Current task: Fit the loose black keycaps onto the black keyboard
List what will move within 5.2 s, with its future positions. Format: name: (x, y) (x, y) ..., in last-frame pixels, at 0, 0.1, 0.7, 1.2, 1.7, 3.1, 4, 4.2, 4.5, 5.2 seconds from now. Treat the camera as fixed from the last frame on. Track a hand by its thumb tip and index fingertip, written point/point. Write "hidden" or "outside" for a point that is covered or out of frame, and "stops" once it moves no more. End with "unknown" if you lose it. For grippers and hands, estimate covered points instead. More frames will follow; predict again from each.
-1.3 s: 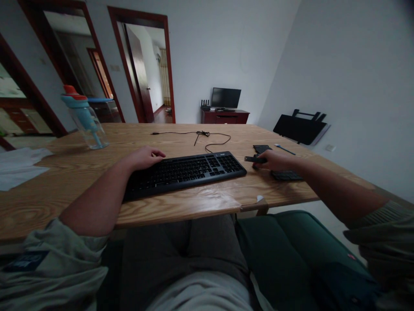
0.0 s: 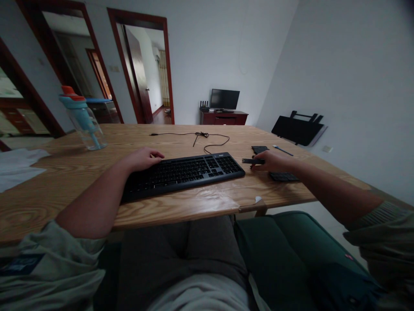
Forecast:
black keycap puller tool: (252, 162) (252, 162) (264, 148) (254, 157) (256, 156) (176, 138) stops
right hand: (252, 170)/(253, 168) (252, 170)/(252, 168) (260, 157)/(259, 155) (255, 164)/(257, 163) (256, 162)/(258, 162) (165, 145)/(171, 148) (168, 147)/(173, 148) (170, 148)/(173, 150) (168, 148)/(171, 150) (165, 150)/(170, 150)

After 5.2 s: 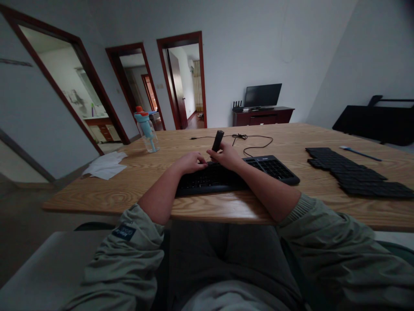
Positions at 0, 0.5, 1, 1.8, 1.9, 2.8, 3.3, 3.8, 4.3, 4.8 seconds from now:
black keycap puller tool: (217, 143) (218, 143) (217, 144) (213, 142) (213, 141) (224, 138) (236, 139) (231, 140) (224, 162) (225, 159)
right hand: (208, 152)/(212, 152) (209, 152)/(213, 153) (210, 153)/(213, 155) (205, 147)/(207, 151) (204, 146)/(207, 152) (213, 142)/(215, 147) (222, 142)/(226, 148) (218, 141)/(220, 148) (228, 166)/(219, 165) (226, 167)/(224, 164)

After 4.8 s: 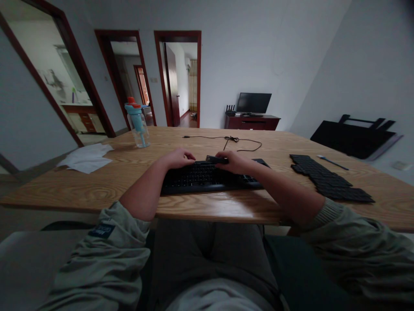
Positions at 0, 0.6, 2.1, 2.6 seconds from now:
black keycap puller tool: (217, 160) (239, 168) (295, 168) (295, 168)
right hand: (218, 167)/(217, 165) (238, 174)/(239, 174) (300, 175)/(297, 173) (300, 175)/(302, 175)

